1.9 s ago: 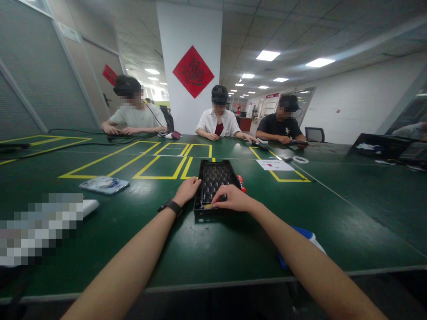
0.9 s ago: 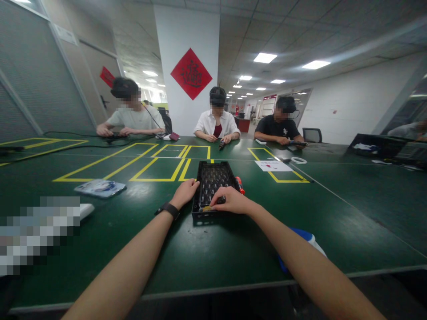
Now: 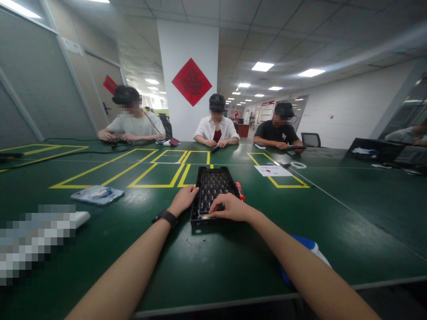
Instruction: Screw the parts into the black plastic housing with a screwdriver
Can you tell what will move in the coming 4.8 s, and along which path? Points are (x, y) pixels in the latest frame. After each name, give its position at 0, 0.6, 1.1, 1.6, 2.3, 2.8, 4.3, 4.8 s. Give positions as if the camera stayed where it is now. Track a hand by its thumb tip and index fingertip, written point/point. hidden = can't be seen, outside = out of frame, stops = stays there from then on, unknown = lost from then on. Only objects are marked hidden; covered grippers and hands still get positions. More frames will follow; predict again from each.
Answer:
right hand: (212, 217)/(209, 214) (212, 216)/(210, 214) (212, 217)/(210, 214) (212, 217)/(210, 214) (212, 217)/(209, 213) (212, 217)/(208, 212) (211, 216)/(210, 215) (238, 190)/(244, 196)

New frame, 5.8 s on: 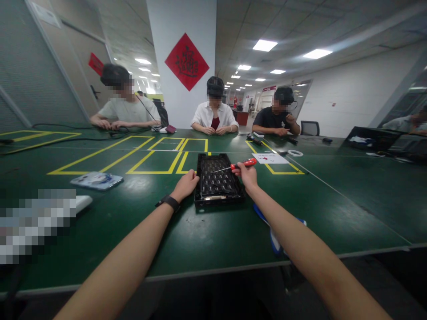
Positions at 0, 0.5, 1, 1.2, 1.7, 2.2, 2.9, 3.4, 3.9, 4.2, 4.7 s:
red and black screwdriver: (236, 166) (240, 166) (236, 167) (235, 168) (236, 166) (234, 167) (231, 166) (221, 172) (224, 168) (220, 170) (217, 171)
left hand: (197, 177)/(194, 180) (202, 177)/(198, 179) (207, 178)/(207, 174) (207, 177)/(208, 174) (205, 176)/(204, 171) (204, 176)/(204, 170) (203, 177)/(203, 174) (202, 177)/(199, 176) (201, 177)/(197, 176) (202, 177)/(197, 176) (205, 175)/(201, 177)
right hand: (238, 163)/(237, 166) (244, 162)/(241, 166) (241, 164)/(239, 168) (241, 164)/(239, 168) (242, 163)/(238, 167) (239, 163)/(235, 168) (236, 163)/(232, 169) (222, 176)/(223, 170) (225, 172)/(225, 167) (221, 176)/(220, 168) (212, 178)/(208, 172)

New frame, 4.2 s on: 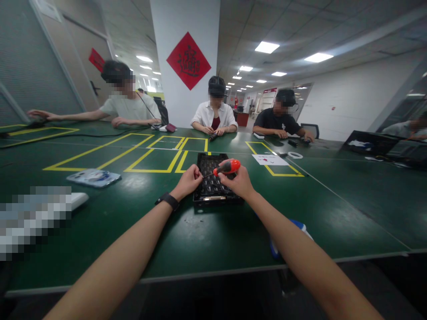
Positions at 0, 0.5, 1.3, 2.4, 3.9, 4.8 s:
red and black screwdriver: (220, 170) (217, 171) (229, 164) (225, 165) (230, 163) (228, 163)
left hand: (202, 177)/(197, 175) (205, 175)/(200, 176) (193, 169)/(202, 186) (196, 171)/(204, 194) (215, 187)/(212, 186) (214, 187)/(212, 185)
right hand: (221, 176)/(220, 168) (212, 178)/(208, 171) (224, 167)/(223, 168) (220, 171)/(218, 169) (226, 166)/(224, 166) (225, 166)/(223, 164)

